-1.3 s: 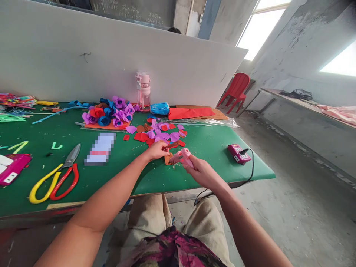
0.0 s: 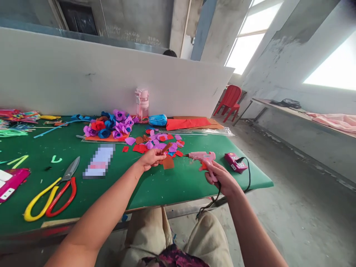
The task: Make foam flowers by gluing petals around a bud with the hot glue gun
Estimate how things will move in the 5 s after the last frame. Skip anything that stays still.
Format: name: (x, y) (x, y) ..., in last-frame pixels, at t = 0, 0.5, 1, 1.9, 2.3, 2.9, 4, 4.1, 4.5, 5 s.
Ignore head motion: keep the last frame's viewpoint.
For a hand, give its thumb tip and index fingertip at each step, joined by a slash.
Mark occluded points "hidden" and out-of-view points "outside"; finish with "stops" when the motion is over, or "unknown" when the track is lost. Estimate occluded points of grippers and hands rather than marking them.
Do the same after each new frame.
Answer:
brown flower bud on a thin stem: (166, 149) (156, 136) (154, 133) (160, 137) (160, 136) (164, 138) (164, 139) (165, 139) (163, 138) (162, 139)
brown foam petal: (168, 162) (168, 162) (162, 142) (168, 137) (169, 137) (166, 138) (166, 139) (166, 139) (164, 138) (162, 138)
left hand: (168, 158)/(164, 157) (161, 147)/(157, 147) (158, 141)/(156, 143) (160, 144)/(158, 146) (162, 145)/(160, 146) (167, 146)/(163, 147) (167, 147)/(163, 148) (167, 147)/(163, 148) (165, 146)/(162, 148) (164, 146)/(161, 147)
right hand: (205, 161)/(203, 165) (197, 151)/(203, 157) (165, 142)/(165, 147) (172, 137)/(168, 141) (172, 137)/(168, 141) (170, 139)/(167, 143) (169, 139)/(165, 143) (169, 139)/(165, 143) (167, 141)/(163, 141) (163, 144)/(161, 142)

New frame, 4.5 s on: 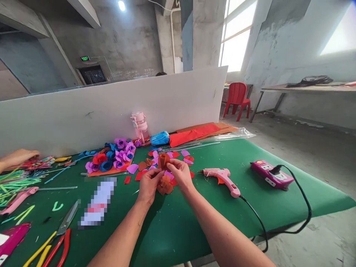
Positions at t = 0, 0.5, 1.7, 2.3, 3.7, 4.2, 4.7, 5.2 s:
left hand: (167, 171)/(164, 173) (165, 171)/(163, 172) (159, 170)/(161, 171) (163, 171)/(163, 170) (156, 167)/(159, 170) (157, 169)/(159, 168) (157, 168)/(158, 167) (159, 169)/(160, 168)
right hand: (167, 164)/(164, 165) (164, 168)/(161, 166) (157, 171)/(155, 167) (159, 169)/(158, 166) (159, 170)/(158, 166) (160, 169)/(160, 167) (160, 168)/(162, 167) (160, 171)/(163, 171)

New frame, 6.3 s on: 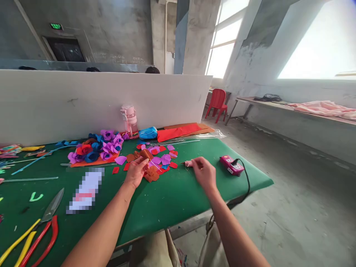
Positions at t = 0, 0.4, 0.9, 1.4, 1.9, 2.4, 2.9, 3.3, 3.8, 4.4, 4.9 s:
pink hot glue gun: (190, 164) (199, 168) (178, 169) (164, 167) (164, 166) (165, 166) (180, 163) (199, 160) (200, 166) stops
right hand: (191, 161)/(190, 165) (202, 173)/(205, 175) (183, 169)/(185, 174) (171, 174)/(174, 176) (170, 172)/(175, 176) (170, 173)/(174, 175) (180, 166)/(181, 165) (198, 162)/(202, 166) (157, 164)/(157, 163) stops

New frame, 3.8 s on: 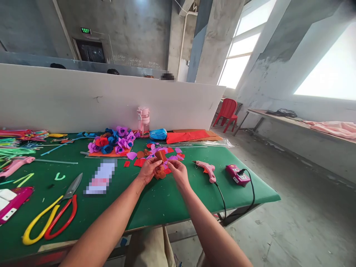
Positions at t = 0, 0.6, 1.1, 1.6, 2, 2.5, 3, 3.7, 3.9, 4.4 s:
brown flower bud on a thin stem: (161, 156) (161, 156) (160, 156) (161, 157) (163, 156) (161, 158) (165, 160) (168, 161) stops
left hand: (163, 161)/(162, 161) (164, 161)/(164, 161) (164, 161)/(164, 161) (165, 162)/(164, 162) (164, 162)/(166, 160) (166, 165)/(167, 163) (169, 166)/(167, 164) stops

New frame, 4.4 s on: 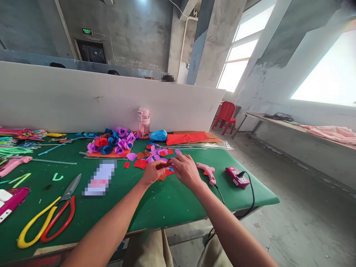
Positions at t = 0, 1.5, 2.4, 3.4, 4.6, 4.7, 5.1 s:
brown flower bud on a thin stem: (167, 164) (173, 211) (171, 213) (170, 210) (175, 209) (172, 210) (167, 204)
left hand: (170, 168)/(170, 166) (166, 222)/(165, 222) (169, 229)/(168, 231) (174, 231)/(172, 233) (173, 225)/(170, 216) (179, 224)/(176, 219) (174, 215)/(171, 216)
right hand: (172, 164)/(168, 165) (167, 221)/(168, 221) (168, 228)/(167, 227) (169, 230)/(168, 220) (177, 224)/(176, 224) (179, 221)/(176, 224) (182, 213)/(180, 211)

